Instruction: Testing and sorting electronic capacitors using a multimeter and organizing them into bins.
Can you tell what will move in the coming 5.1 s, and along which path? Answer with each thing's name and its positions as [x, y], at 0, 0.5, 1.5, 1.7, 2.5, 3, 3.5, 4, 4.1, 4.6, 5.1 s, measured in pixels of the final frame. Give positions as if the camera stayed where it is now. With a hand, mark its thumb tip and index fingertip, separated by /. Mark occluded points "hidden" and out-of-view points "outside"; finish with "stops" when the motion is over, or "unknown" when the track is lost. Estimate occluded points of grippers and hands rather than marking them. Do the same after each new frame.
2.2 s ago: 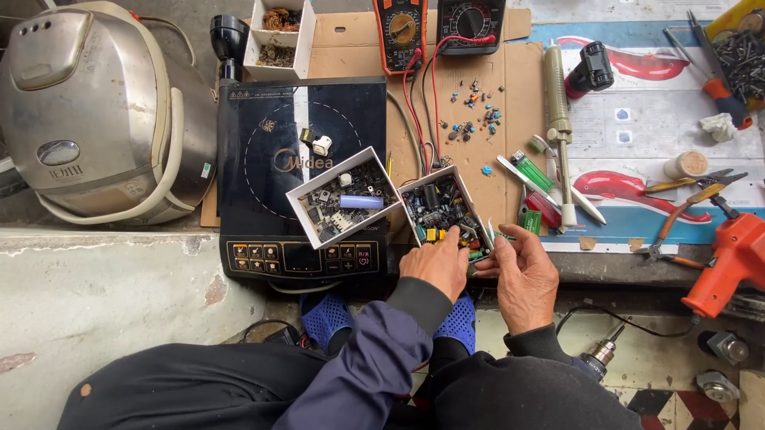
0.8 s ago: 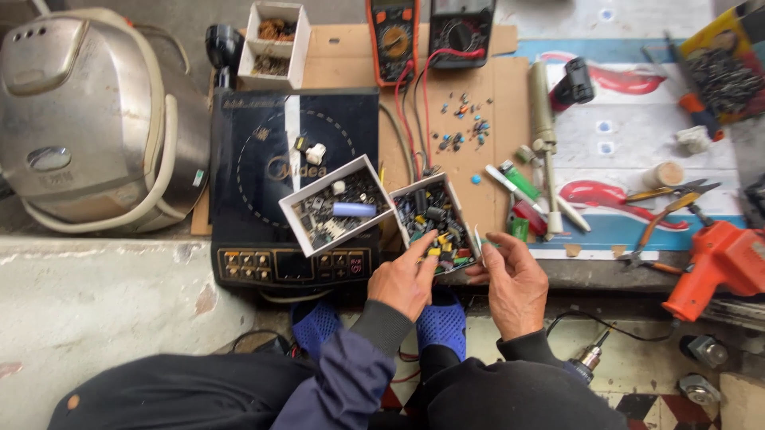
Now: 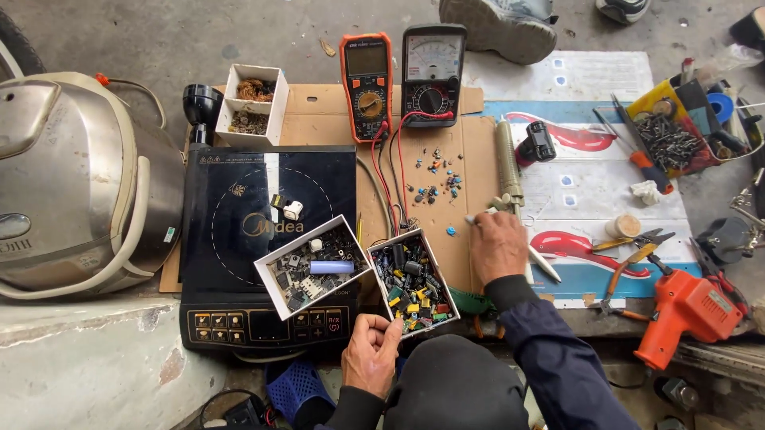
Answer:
left hand: [398, 324]/[387, 335] [398, 325]/[387, 338] [406, 311]/[402, 331] [408, 306]/[406, 317] [406, 304]/[405, 314] [406, 302]/[405, 312] stops
right hand: [476, 223]/[480, 223] [460, 198]/[468, 198] [474, 210]/[472, 205] [468, 210]/[459, 203] [481, 202]/[476, 199] [486, 198]/[478, 191] [486, 197]/[478, 191] [478, 173]/[477, 169] [476, 164]/[474, 158] [465, 169]/[454, 158] [458, 168]/[451, 156]

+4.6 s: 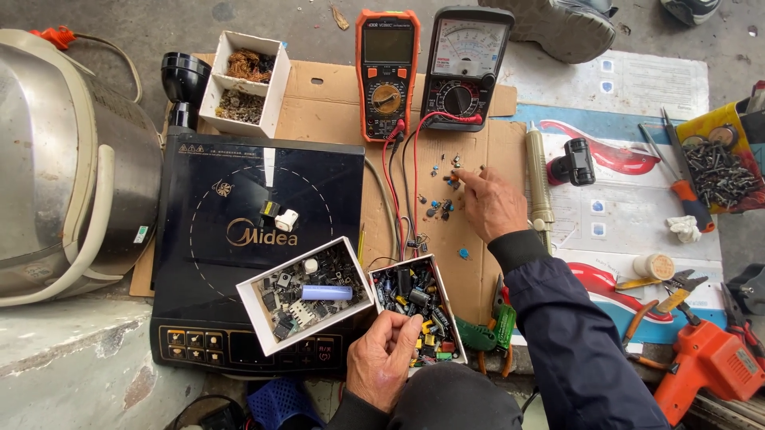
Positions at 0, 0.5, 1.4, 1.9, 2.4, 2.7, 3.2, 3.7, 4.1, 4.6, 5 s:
tiny capacitor with wire leads: hidden hidden hidden hidden hidden hidden hidden [454, 180] [453, 178] [465, 246] [559, 410]
left hand: [418, 325]/[414, 337] [416, 325]/[412, 338] [416, 325]/[412, 339] [419, 327]/[414, 340] [409, 317]/[409, 330] [413, 323]/[411, 333] [411, 315]/[413, 326] [410, 317]/[414, 327] [412, 318]/[417, 327] [423, 308]/[429, 289] outside/[546, 384]
right hand: [470, 187]/[459, 175] [464, 185]/[456, 172] [455, 186]/[447, 178] [444, 179]/[446, 177] [456, 196]/[457, 201] [444, 195]/[443, 186] [444, 177]/[450, 176] [456, 186]/[459, 180] [459, 183]/[466, 184] [472, 256]/[467, 254] outside/[566, 428]

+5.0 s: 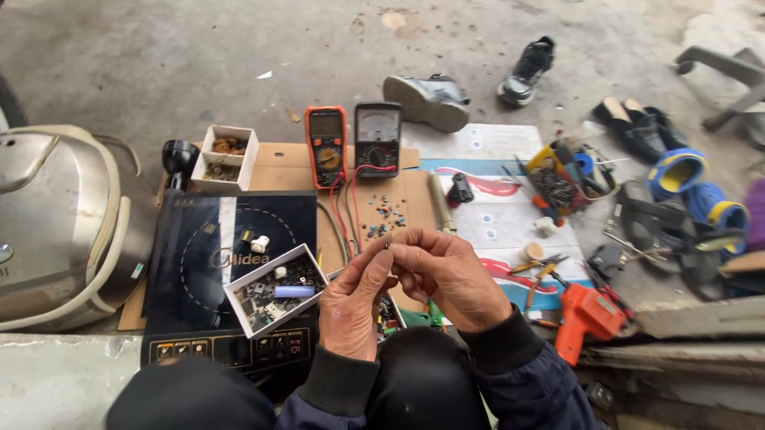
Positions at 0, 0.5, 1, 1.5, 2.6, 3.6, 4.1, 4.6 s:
tiny capacitor with wire leads: [387, 245] [657, 403] hidden hidden hidden hidden hidden hidden
left hand: [385, 264]/[386, 244] [655, 417]/[647, 390] outside outside outside outside outside outside
right hand: [401, 251]/[391, 250] [672, 420]/[652, 388] outside outside outside outside outside outside

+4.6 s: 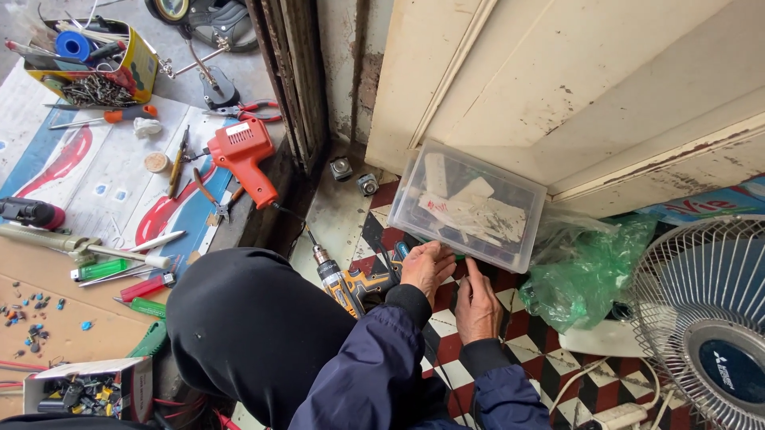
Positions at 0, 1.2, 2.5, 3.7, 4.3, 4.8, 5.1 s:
clear plastic compartment box with hinged lid: [469, 205] [458, 206] [509, 274] [461, 262] [459, 263] stops
left hand: [435, 245]/[437, 245] [436, 237]/[432, 247] [468, 226]/[457, 229] [412, 276]/[428, 274] [412, 281]/[427, 279] [416, 282]/[428, 279] [429, 290]/[429, 284]
right hand: [466, 283]/[468, 258] [473, 267]/[465, 261] [454, 268]/[447, 259] [526, 237]/[497, 245] [530, 242]/[494, 249] [544, 240]/[502, 247] [550, 245]/[507, 250]

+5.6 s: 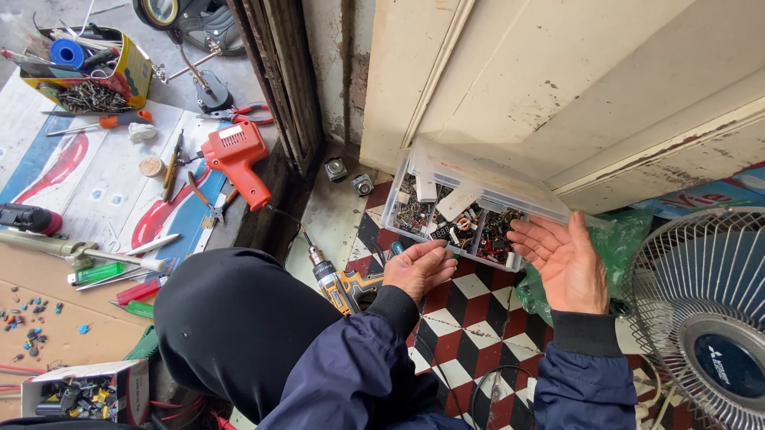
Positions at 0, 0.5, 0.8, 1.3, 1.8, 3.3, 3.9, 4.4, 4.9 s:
clear plastic compartment box with hinged lid: [466, 213] [470, 206] [470, 204] [468, 207] [461, 198] [463, 213] [483, 185] [483, 185] hidden
left hand: [442, 252]/[441, 245] [443, 249]/[447, 238] [440, 250]/[448, 234] [441, 256]/[442, 243] [451, 256]/[445, 253] [443, 226]/[441, 227] [356, 217]/[356, 197] outside [39, 401]/[82, 381]
right hand: [582, 211]/[531, 214] [592, 211]/[541, 211] [590, 208]/[538, 210] [588, 213]/[534, 213] [581, 208]/[532, 210] [584, 211]/[542, 213] [510, 242]/[477, 253] unknown

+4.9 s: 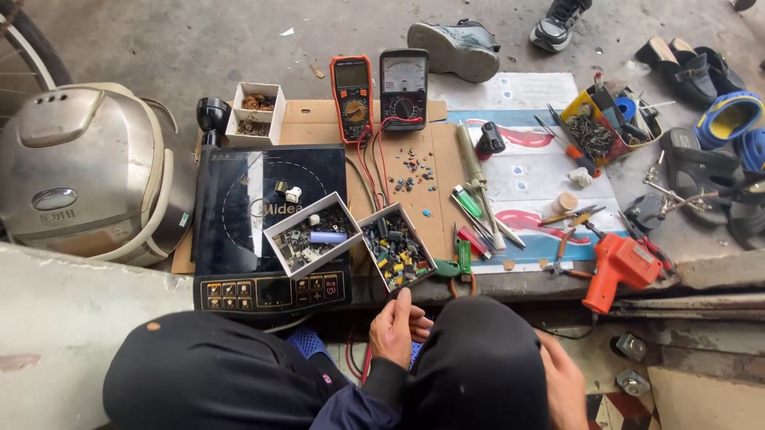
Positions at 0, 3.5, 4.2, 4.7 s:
left hand: [401, 295]/[419, 315] [361, 355]/[376, 356] [357, 242]/[377, 247] [351, 255]/[372, 260]
right hand: [533, 346]/[526, 339] [435, 191]/[437, 188] [446, 181]/[443, 178] [438, 180]/[438, 177]

